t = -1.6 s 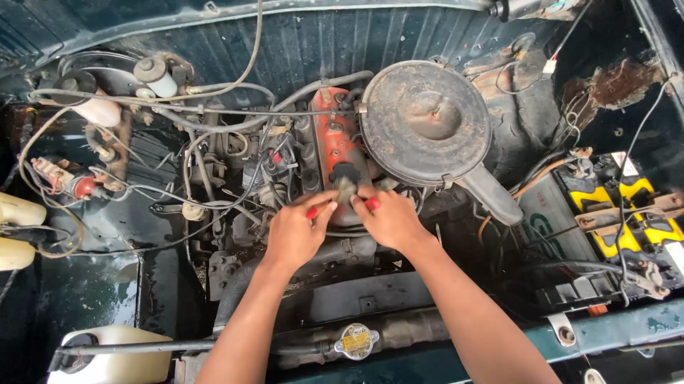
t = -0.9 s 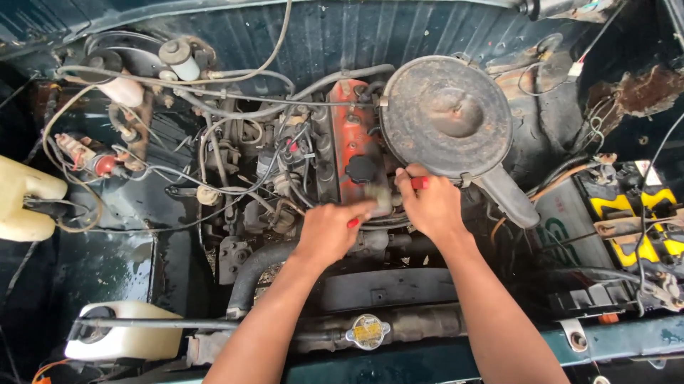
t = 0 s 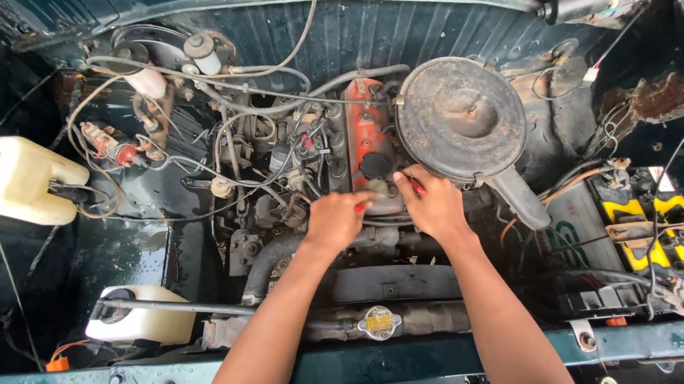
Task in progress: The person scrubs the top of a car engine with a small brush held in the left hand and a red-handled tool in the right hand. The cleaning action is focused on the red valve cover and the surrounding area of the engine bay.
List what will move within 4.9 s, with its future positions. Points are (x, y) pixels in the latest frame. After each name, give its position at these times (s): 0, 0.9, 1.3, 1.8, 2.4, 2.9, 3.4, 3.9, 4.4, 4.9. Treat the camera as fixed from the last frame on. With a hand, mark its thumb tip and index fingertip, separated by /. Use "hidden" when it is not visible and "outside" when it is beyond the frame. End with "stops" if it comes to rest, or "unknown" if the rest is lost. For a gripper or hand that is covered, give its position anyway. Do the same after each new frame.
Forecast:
small paintbrush with red-tipped handle and pale bristles: (367, 201) (372, 208) (378, 197) (402, 205) (352, 200) (360, 173) (362, 175) (365, 178) stops
left hand: (368, 209)/(375, 199) (369, 216)/(381, 205) (369, 208)/(382, 200) (399, 209)/(406, 204) (347, 208)/(348, 206) (369, 178)/(358, 182) (369, 181)/(361, 187) (368, 184)/(358, 196) (370, 187)/(358, 201) (366, 190)/(356, 201)
right hand: (397, 178)/(400, 180) (401, 176)/(405, 181) (406, 172)/(409, 176) (406, 173)/(409, 176) (410, 168)/(398, 189) (407, 174)/(422, 197) (397, 178)/(395, 201) (403, 174)/(391, 190) (400, 178)/(395, 202) (400, 184)/(393, 208)

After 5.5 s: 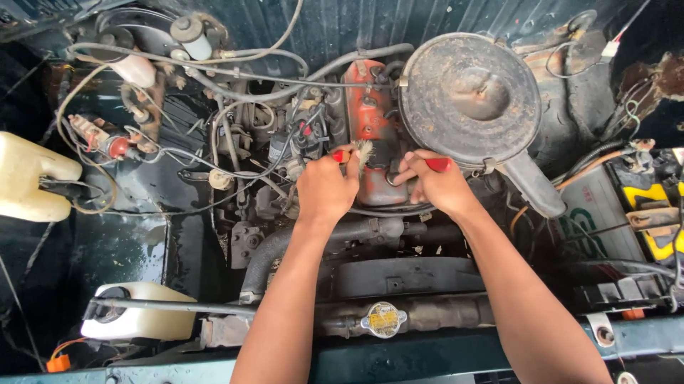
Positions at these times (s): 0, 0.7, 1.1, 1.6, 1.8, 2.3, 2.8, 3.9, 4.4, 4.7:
small paintbrush with red-tipped handle and pale bristles: (348, 154) (358, 160) (360, 162) (361, 161) (358, 152) (327, 173) (342, 176) (349, 188) (349, 193) (348, 194)
red-handled wire brush: (430, 164) (424, 170) (413, 182) (426, 175) (428, 169) (418, 174) (375, 180) (410, 193) (406, 194) (401, 200)
left hand: (355, 158)/(347, 169) (361, 168)/(352, 174) (365, 168)/(355, 176) (366, 170)/(353, 180) (371, 157)/(354, 169) (332, 175)/(333, 170) (345, 181)/(344, 168) (350, 195)/(346, 185) (349, 199)/(348, 190) (345, 201)/(346, 189)
right hand: (409, 160)/(399, 170) (405, 165)/(396, 180) (395, 182)/(390, 200) (411, 173)/(406, 173) (407, 178)/(400, 190) (403, 175)/(403, 168) (380, 193)/(386, 187) (401, 202)/(410, 206) (395, 204)/(403, 206) (389, 211)/(389, 205)

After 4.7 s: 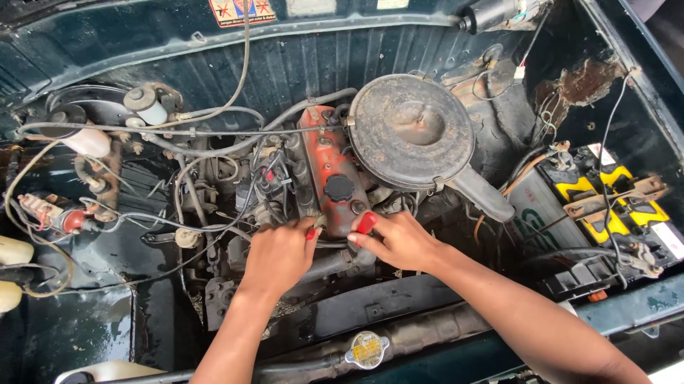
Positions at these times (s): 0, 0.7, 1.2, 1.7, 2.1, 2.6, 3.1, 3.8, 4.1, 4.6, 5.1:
small paintbrush with red-tipped handle and pale bristles: (315, 228) (318, 232) (319, 235) (315, 232) (318, 234) (318, 235) (321, 237) (364, 237) (376, 221) (372, 231) (361, 236)
red-handled wire brush: (364, 225) (364, 218) (359, 213) (369, 211) (364, 216) (369, 219) (369, 216) (375, 206) (391, 192) (383, 196) (382, 195)
left hand: (313, 235)/(313, 224) (315, 237)/(318, 233) (317, 240)/(319, 237) (315, 236)/(309, 243) (317, 238)/(314, 245) (317, 239)/(309, 248) (329, 241)/(333, 242) (371, 240)/(358, 247) (382, 230)/(364, 232) (382, 237)/(360, 242) (372, 241)/(355, 250)
right hand: (355, 237)/(355, 232) (353, 230)/(353, 226) (358, 231)/(374, 226) (359, 218)/(366, 217) (354, 225)/(357, 222) (361, 231)/(363, 230) (361, 226)/(357, 224) (367, 205)/(360, 201) (380, 193)/(375, 188) (374, 197)/(367, 192) (371, 195)/(366, 192)

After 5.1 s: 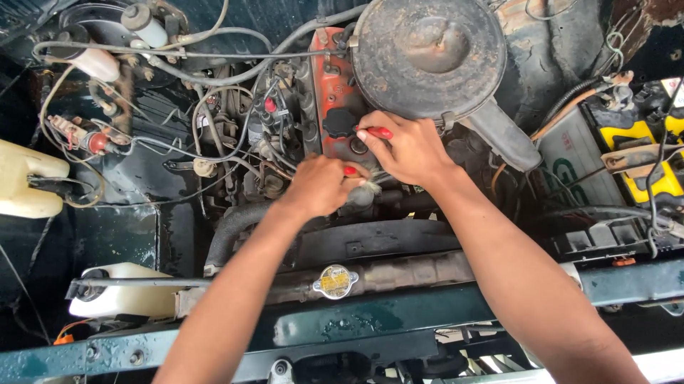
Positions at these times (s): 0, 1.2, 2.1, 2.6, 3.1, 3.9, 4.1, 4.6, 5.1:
small paintbrush with red-tipped handle and pale bristles: (357, 177) (358, 163) (319, 170) (302, 135) (311, 138) (316, 151) (322, 154) (321, 155) (328, 152)
red-handled wire brush: (375, 132) (404, 103) (389, 114) (377, 133) (350, 170) (366, 174) (391, 156) (380, 163) (371, 169)
left hand: (367, 183)/(350, 191) (357, 184)/(345, 184) (325, 179)/(306, 186) (305, 141)/(306, 132) (311, 143)/(309, 138) (315, 151)/(313, 150) (323, 158)/(320, 154) (321, 157)/(316, 155) (326, 158)/(326, 150)
right hand: (363, 132)/(358, 127) (394, 112)/(405, 116) (381, 123)/(394, 130) (365, 144)/(375, 144) (329, 181)/(323, 176) (351, 180)/(359, 185) (370, 157)/(389, 166) (356, 169)/(375, 173) (348, 177)/(361, 191)

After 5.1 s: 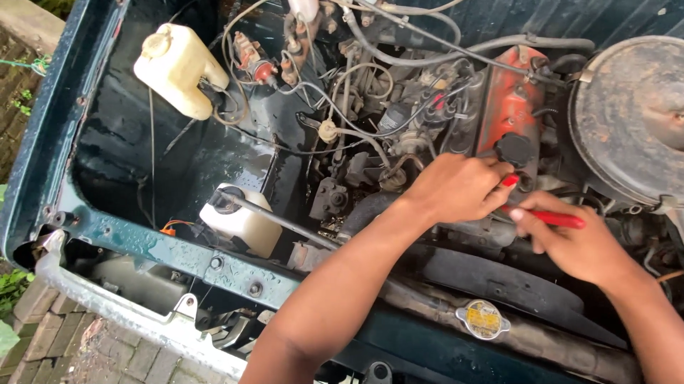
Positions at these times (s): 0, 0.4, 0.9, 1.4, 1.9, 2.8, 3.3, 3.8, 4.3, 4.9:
small paintbrush with red-tipped handle and pale bristles: (509, 180) (504, 176) (501, 178) (498, 177) (499, 181) (481, 176) (482, 183) (483, 182) (484, 186) (484, 188)
red-handled wire brush: (549, 218) (565, 213) (578, 209) (589, 200) (554, 201) (601, 196) (577, 199) (594, 208) stops
left hand: (509, 186)/(502, 176) (505, 183)/(494, 176) (504, 179)/(495, 177) (502, 183)/(498, 171) (506, 182)/(503, 184) (481, 176)/(452, 191) (484, 179)/(455, 200) (485, 181)/(455, 202) (486, 182)/(457, 202) (483, 187)/(460, 200)
right hand: (515, 214)/(519, 233) (539, 211)/(541, 210) (557, 201)/(554, 218) (571, 191)/(558, 218) (533, 196)/(522, 213) (583, 197)/(571, 200) (555, 203)/(565, 233) (559, 193)/(548, 186) (572, 199)/(551, 198) (563, 206)/(552, 219)

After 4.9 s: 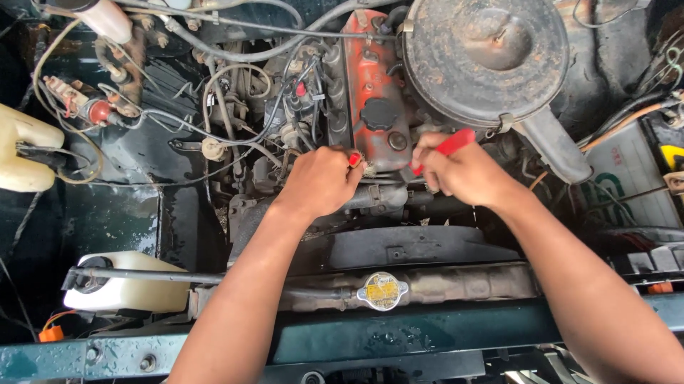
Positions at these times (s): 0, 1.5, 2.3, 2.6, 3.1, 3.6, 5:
small paintbrush with red-tipped handle and pale bristles: (357, 162) (312, 116) (259, 89) (245, 85) (247, 87) (277, 111) (273, 147)
red-handled wire brush: (446, 148) (416, 176) (307, 131) (321, 145) (315, 140) (379, 156) (406, 165)
left hand: (357, 161)/(341, 181) (320, 120)/(315, 128) (263, 87)/(252, 86) (246, 83)/(238, 83) (245, 85)/(244, 91) (287, 127)/(282, 137) (280, 165)/(274, 163)
right hand: (424, 156)/(420, 171) (399, 177)/(384, 174) (297, 147)/(314, 146) (320, 162)/(344, 169) (294, 149)/(300, 155) (355, 155)/(360, 159) (390, 166)/(393, 171)

